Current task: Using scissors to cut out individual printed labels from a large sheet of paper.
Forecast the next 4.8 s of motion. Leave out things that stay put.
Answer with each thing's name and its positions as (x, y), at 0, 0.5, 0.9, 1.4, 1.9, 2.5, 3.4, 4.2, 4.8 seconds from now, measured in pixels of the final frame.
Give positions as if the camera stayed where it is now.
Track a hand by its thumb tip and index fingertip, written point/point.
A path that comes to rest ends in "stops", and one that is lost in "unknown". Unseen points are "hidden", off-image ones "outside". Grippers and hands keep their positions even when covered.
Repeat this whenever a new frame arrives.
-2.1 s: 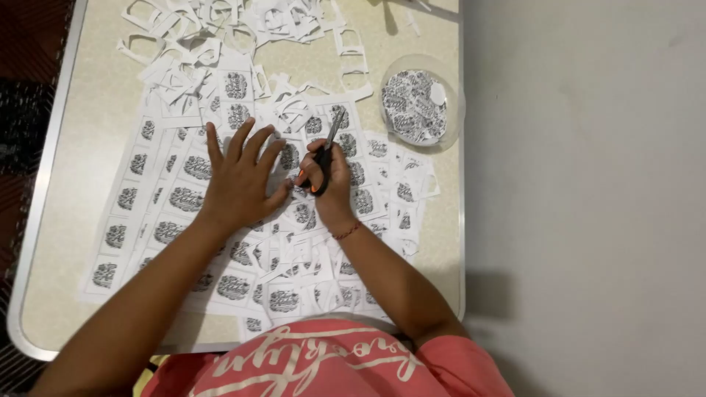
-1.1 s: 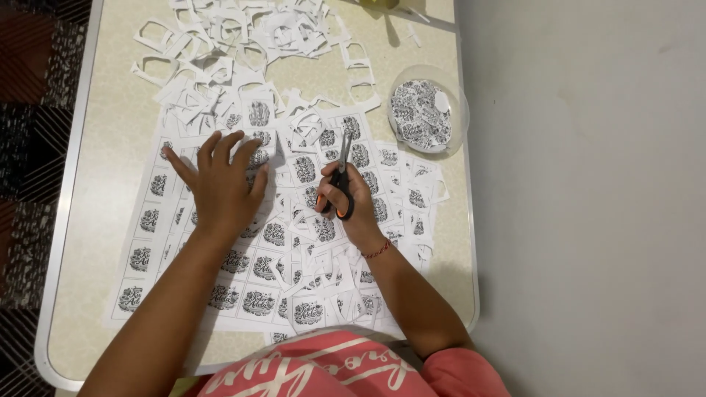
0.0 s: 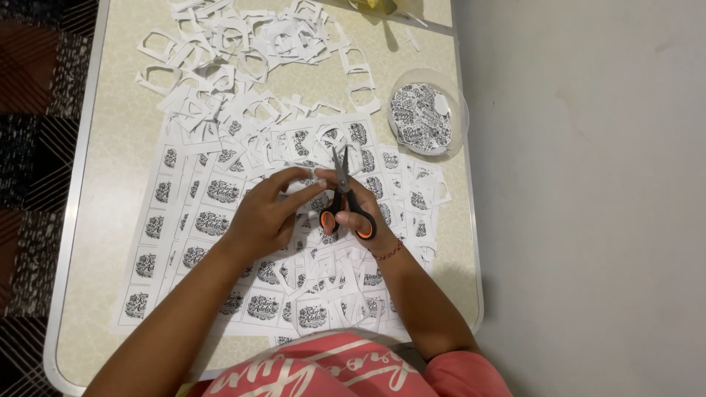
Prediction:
black and orange scissors: (344, 193) (356, 190) (349, 190) (358, 187) (370, 184) (367, 186) (339, 194) (331, 196) (331, 197)
printed paper label strip: (318, 176) (327, 148) (320, 151) (347, 143) (352, 141) (345, 146) (317, 140) (331, 151) (330, 150)
left hand: (291, 201)/(325, 185) (278, 175)/(270, 143) (274, 167)/(269, 165) (293, 155)/(298, 158) (305, 163)/(305, 155) (300, 161)/(290, 155) (281, 152)/(283, 142) (302, 165)/(303, 155) (300, 163)/(302, 154)
right hand: (337, 218)/(322, 177) (331, 205)/(354, 150) (324, 203)/(346, 150) (339, 194)/(359, 150) (354, 192)/(369, 145) (349, 196)/(364, 152) (325, 214)/(316, 191) (316, 213)/(313, 203) (315, 212)/(314, 203)

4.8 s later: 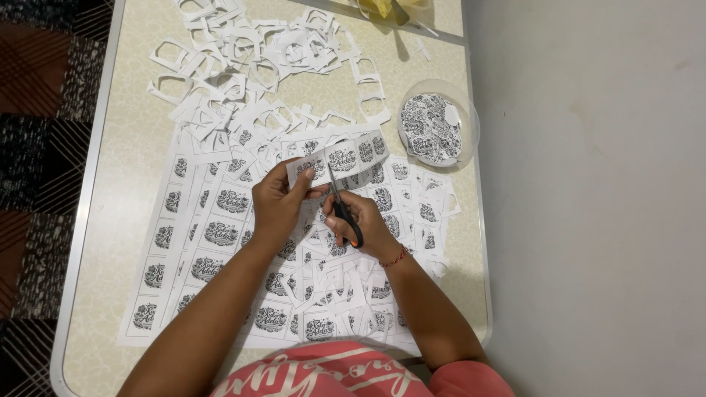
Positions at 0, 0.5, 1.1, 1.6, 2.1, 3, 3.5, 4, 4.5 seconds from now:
black and orange scissors: (340, 206) (337, 204) (337, 201) (340, 203) (341, 202) (374, 186) (367, 187) stops
printed paper label strip: (340, 160) (339, 158) (343, 160) (350, 164) (357, 163) (360, 156) (360, 156) (349, 171) (349, 173)
single printed paper label: hidden hidden hidden hidden (314, 178) (290, 168) hidden hidden hidden
left hand: (310, 173)/(312, 163) (307, 170)/(309, 166) (312, 171)/(312, 173) (314, 178)/(316, 174) (315, 181)/(318, 176) (292, 170)/(274, 140) (335, 195)/(340, 175) (327, 194)/(328, 183) (321, 184)/(321, 168)
right hand: (324, 221)/(323, 213) (322, 219)/(323, 212) (322, 216)/(321, 205) (323, 216)/(322, 201) (323, 214)/(322, 200) (355, 186)/(361, 171) (349, 187)/(356, 175) stops

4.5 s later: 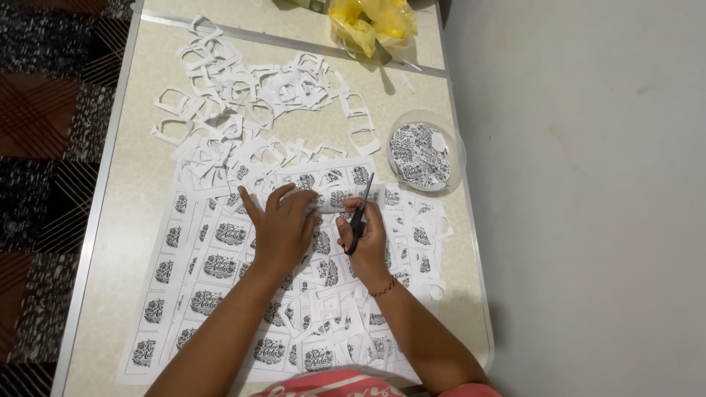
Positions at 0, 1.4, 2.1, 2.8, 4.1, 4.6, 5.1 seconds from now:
black and orange scissors: (360, 216) (346, 229) (359, 219) (330, 235) stops
printed paper label strip: (341, 200) (328, 201) (320, 183) (322, 190) (322, 192) (327, 192) (329, 195)
left hand: (315, 212)/(315, 196) (318, 215)/(306, 219) (297, 194)/(300, 219) (303, 201)/(304, 229) (307, 201)/(307, 229) (311, 204)/(308, 230) (303, 200)/(307, 210)
right hand: (339, 217)/(345, 204) (324, 241)/(335, 197) (337, 228)/(345, 195) (316, 261)/(310, 233) (317, 253)/(314, 238) stops

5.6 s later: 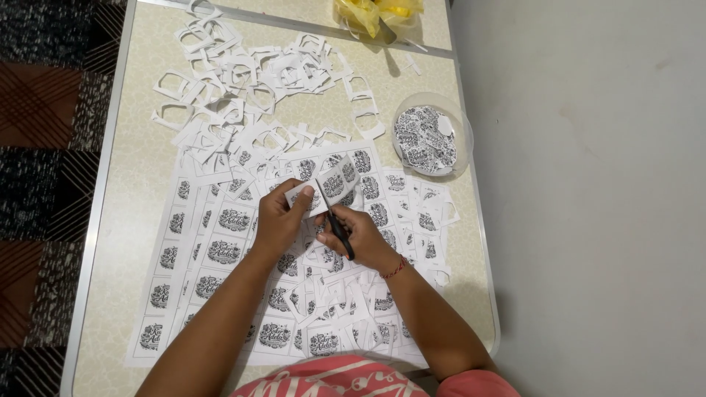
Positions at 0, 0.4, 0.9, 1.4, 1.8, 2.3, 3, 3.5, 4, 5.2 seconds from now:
black and orange scissors: (333, 218) (333, 218) (333, 219) (340, 213) (358, 199) (340, 201) (342, 216) (378, 196) (378, 195) (325, 222)
printed paper label strip: (334, 182) (340, 180) (338, 179) (350, 172) (345, 172) (343, 182) (327, 182) (335, 193) (317, 179) (319, 178)
single printed paper label: hidden hidden (306, 200) (287, 200) (276, 187) (273, 181) (270, 173) stops
left hand: (308, 189)/(314, 198) (307, 189)/(314, 198) (306, 188)/(312, 197) (287, 187)/(294, 197) (274, 187)/(269, 185) (291, 192)/(281, 160) (306, 193)/(312, 179) (310, 199)/(320, 189) (299, 191)/(307, 178) (321, 202)/(327, 193)
right hand: (318, 238)/(318, 225) (318, 237)/(318, 225) (320, 235)/(320, 225) (325, 230)/(325, 219) (348, 200)/(353, 180) (334, 206)/(341, 184) (321, 216)/(328, 192) (359, 195)/(383, 172) (358, 195)/(374, 177) (330, 230)/(328, 201)

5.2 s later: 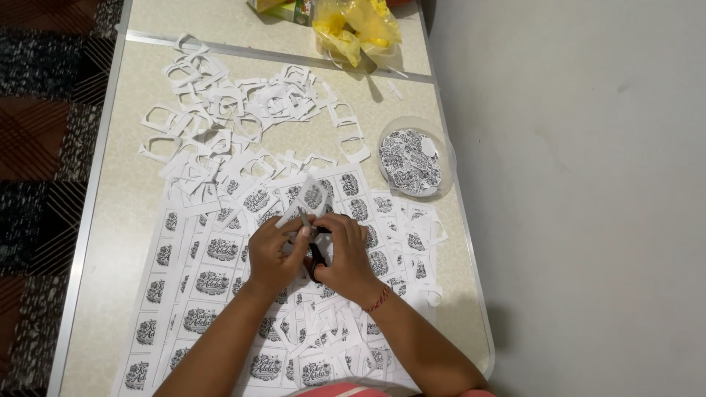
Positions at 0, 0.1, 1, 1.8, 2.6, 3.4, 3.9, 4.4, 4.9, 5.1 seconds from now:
black and orange scissors: (313, 246) (313, 246) (335, 230) (326, 237) (324, 237) (322, 238) (321, 236) stops
printed paper label strip: (306, 203) (305, 202) (277, 190) (300, 202) (301, 204) (300, 205) (304, 207) (304, 217) (298, 218) (294, 218)
left hand: (308, 227)/(314, 218) (307, 226)/(313, 217) (280, 213)/(268, 197) (294, 224)/(291, 208) (299, 222)/(296, 208) (299, 218)/(298, 208) (303, 222)/(302, 212) stops
right hand: (318, 254)/(316, 225) (317, 256)/(314, 225) (322, 258)/(321, 232) (323, 265)/(314, 245) (318, 264)/(311, 244) stops

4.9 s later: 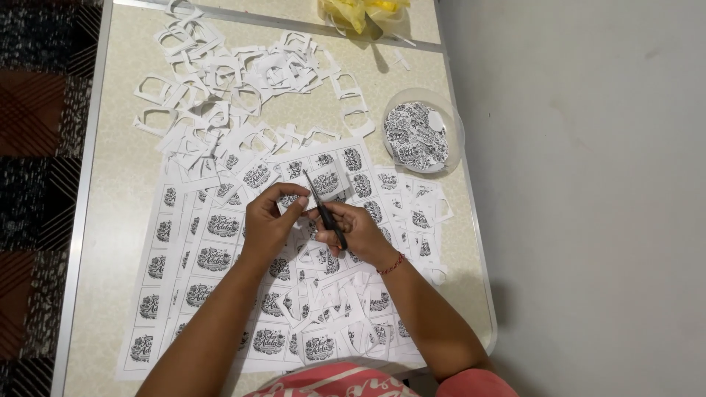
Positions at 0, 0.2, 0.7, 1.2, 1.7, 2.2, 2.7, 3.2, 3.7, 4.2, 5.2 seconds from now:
black and orange scissors: (323, 212) (323, 210) (328, 212) (339, 201) (335, 203) (339, 203) (322, 221) (324, 218) stops
printed paper label strip: (298, 195) (294, 195) (291, 194) (294, 193) (301, 187) (295, 191) (285, 188) (289, 189) (288, 189) (289, 185) (286, 179)
left hand: (303, 200)/(306, 192) (302, 200)/(306, 192) (290, 203)/(275, 169) (299, 196)/(293, 184) (303, 198)/(291, 176) (300, 200)/(299, 200) (296, 195)/(294, 199) (300, 197)/(296, 201) (298, 195)/(295, 202) (295, 193)/(291, 197) (283, 186)/(284, 191)
right hand: (317, 239)/(313, 216) (316, 238)/(312, 216) (321, 237)/(315, 217) (325, 226)/(322, 203) (324, 228)/(319, 203) (325, 225)/(323, 197) (313, 250)/(306, 219) (316, 249)/(311, 225) (315, 244)/(311, 221) stops

